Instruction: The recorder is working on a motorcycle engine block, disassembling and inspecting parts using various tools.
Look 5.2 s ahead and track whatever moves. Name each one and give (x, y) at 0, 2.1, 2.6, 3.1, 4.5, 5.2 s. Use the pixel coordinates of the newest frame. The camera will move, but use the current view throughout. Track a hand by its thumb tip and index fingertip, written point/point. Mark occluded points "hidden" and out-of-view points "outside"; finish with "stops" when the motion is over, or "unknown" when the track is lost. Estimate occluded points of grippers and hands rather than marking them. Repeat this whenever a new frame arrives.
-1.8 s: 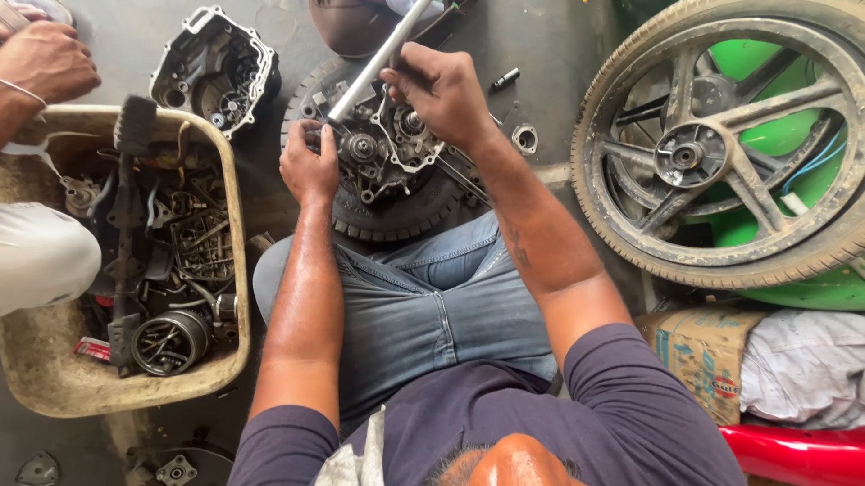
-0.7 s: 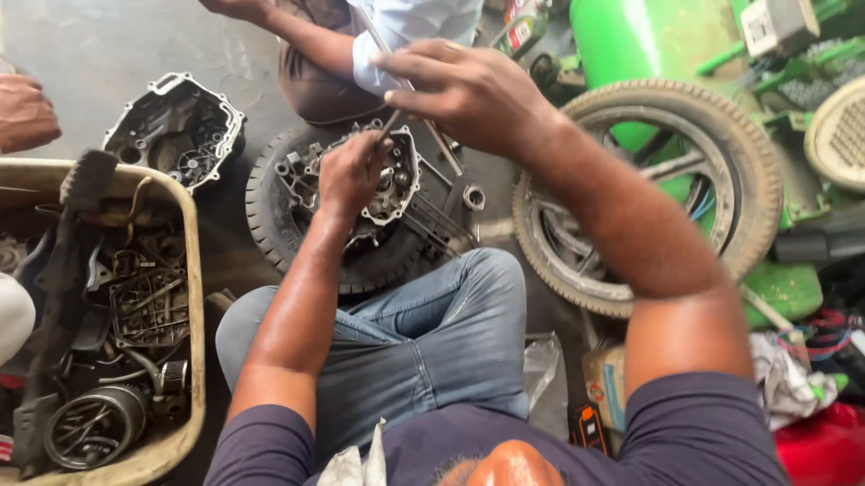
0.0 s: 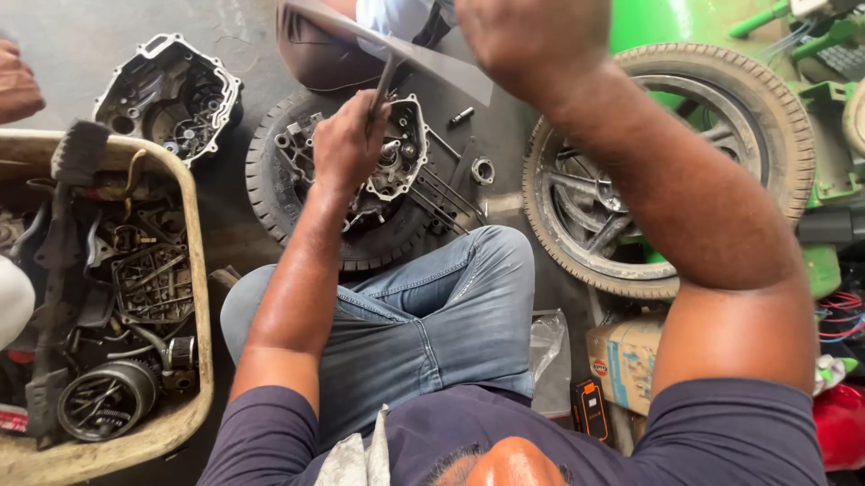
silver T-handle socket wrench: (393, 57) hidden (373, 99) (346, 109) (435, 103) (377, 121)
left hand: (388, 108)/(383, 99) (379, 127)/(375, 131) (388, 138)/(372, 146) (381, 125)/(386, 111) (394, 135)/(393, 120) (383, 135)/(365, 147)
right hand: (451, 5)/(474, 20) (458, 101)/(451, 89) (434, 104)/(417, 80) unknown

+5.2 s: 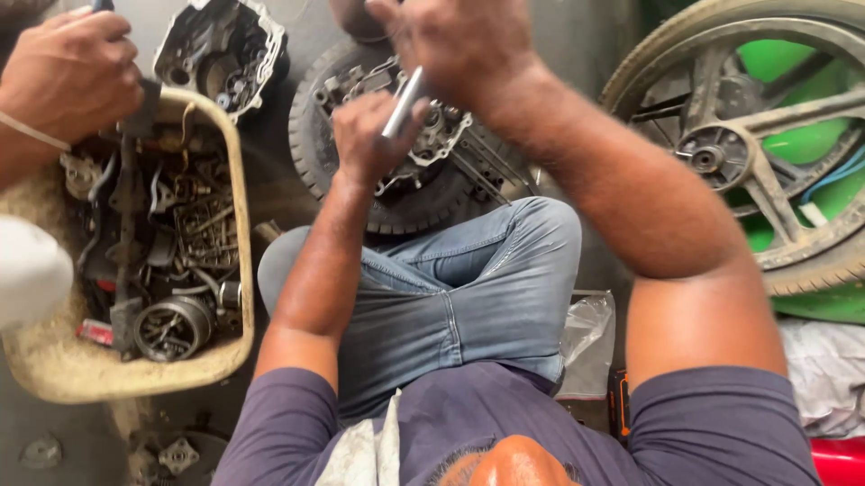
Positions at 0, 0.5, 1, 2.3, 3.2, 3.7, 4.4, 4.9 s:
silver T-handle socket wrench: (412, 89) (385, 88) (400, 91) (396, 60) outside (456, 20) (424, 39) outside
left hand: (421, 103)/(401, 116) (468, 158)/(463, 149) (490, 199)/(505, 164) (489, 192)/(498, 174) (462, 41)/(448, 40) (472, 68)/(460, 67) (448, 51)/(448, 34) (452, 19)/outside
right hand: (395, 4)/(412, 17) (385, 160)/(369, 44) (400, 131)/(430, 60) (374, 95)/(411, 22) unknown

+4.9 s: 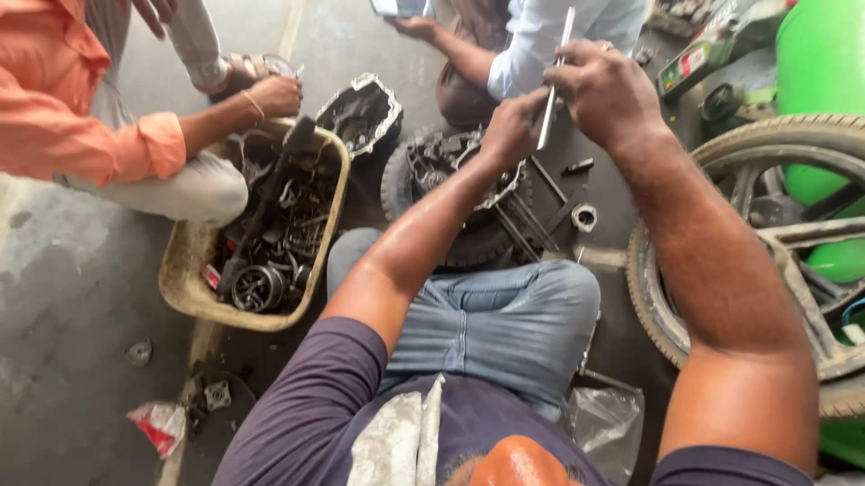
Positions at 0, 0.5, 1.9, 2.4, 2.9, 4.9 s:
left hand: (553, 112)/(558, 99) (559, 109)/(556, 103) (563, 110)/(554, 108) (566, 111)/(556, 110) (565, 112)/(559, 105) (536, 254)/(550, 236)
right hand: (559, 87)/(549, 79) (568, 59)/(589, 79) (579, 89)/(564, 81) unknown

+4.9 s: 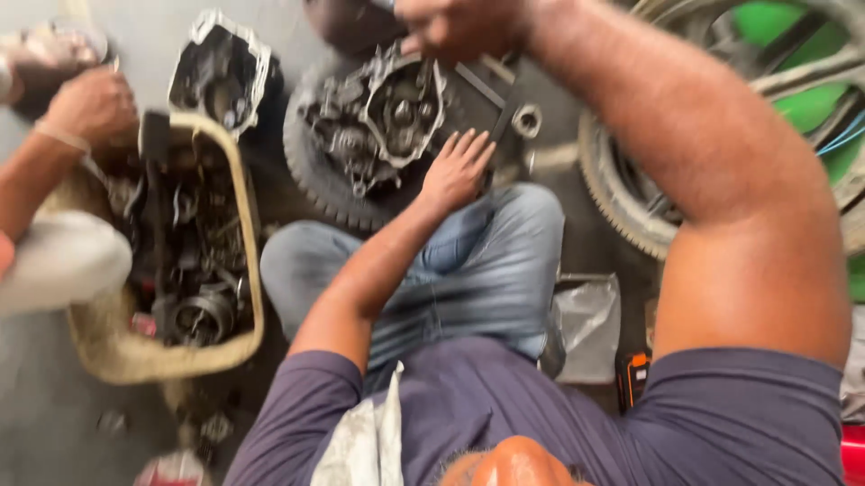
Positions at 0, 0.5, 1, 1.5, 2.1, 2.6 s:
silver T-handle socket wrench: hidden hidden (461, 46) (452, 8) (443, 14) (435, 26)
left hand: (483, 167)/(491, 142) (483, 175)/(488, 149) (485, 177)/(478, 165) (477, 166)/(476, 158) (476, 168)/(476, 162) (480, 177)/(483, 170)
right hand: (439, 51)/(465, 26) (422, 69)/(433, 23) (424, 56)/(461, 24) (413, 35)/(457, 17) (400, 42)/(444, 19) (395, 59)/(439, 37)

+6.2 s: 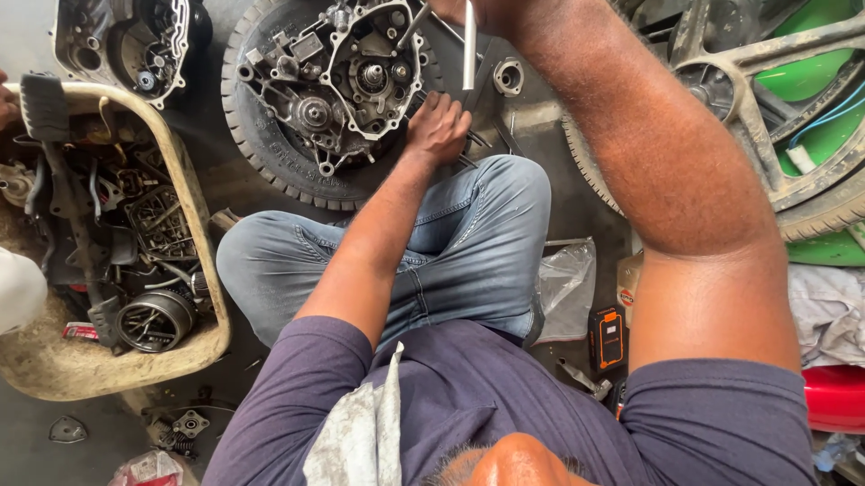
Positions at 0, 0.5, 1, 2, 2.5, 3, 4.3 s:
silver T-handle socket wrench: hidden outside outside outside outside (334, 5) outside
left hand: (459, 114)/(467, 109) (442, 121)/(465, 86) outside outside (393, 56)/(380, 64) (445, 75)/(453, 40) (465, 74)/(451, 39)

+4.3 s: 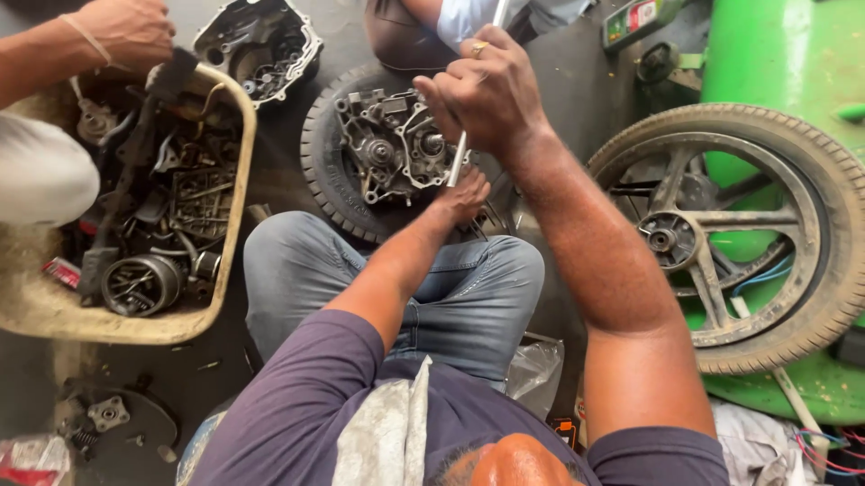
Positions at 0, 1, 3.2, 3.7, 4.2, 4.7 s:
silver T-handle socket wrench: (473, 108) (471, 90) (517, 79) (535, 84) (516, 103) (514, 90)
left hand: (488, 211)/(487, 184) (483, 187)/(481, 181) (514, 124)/(514, 106) (504, 119)/(502, 105) (474, 128)/(485, 115) (480, 128)/(478, 117)

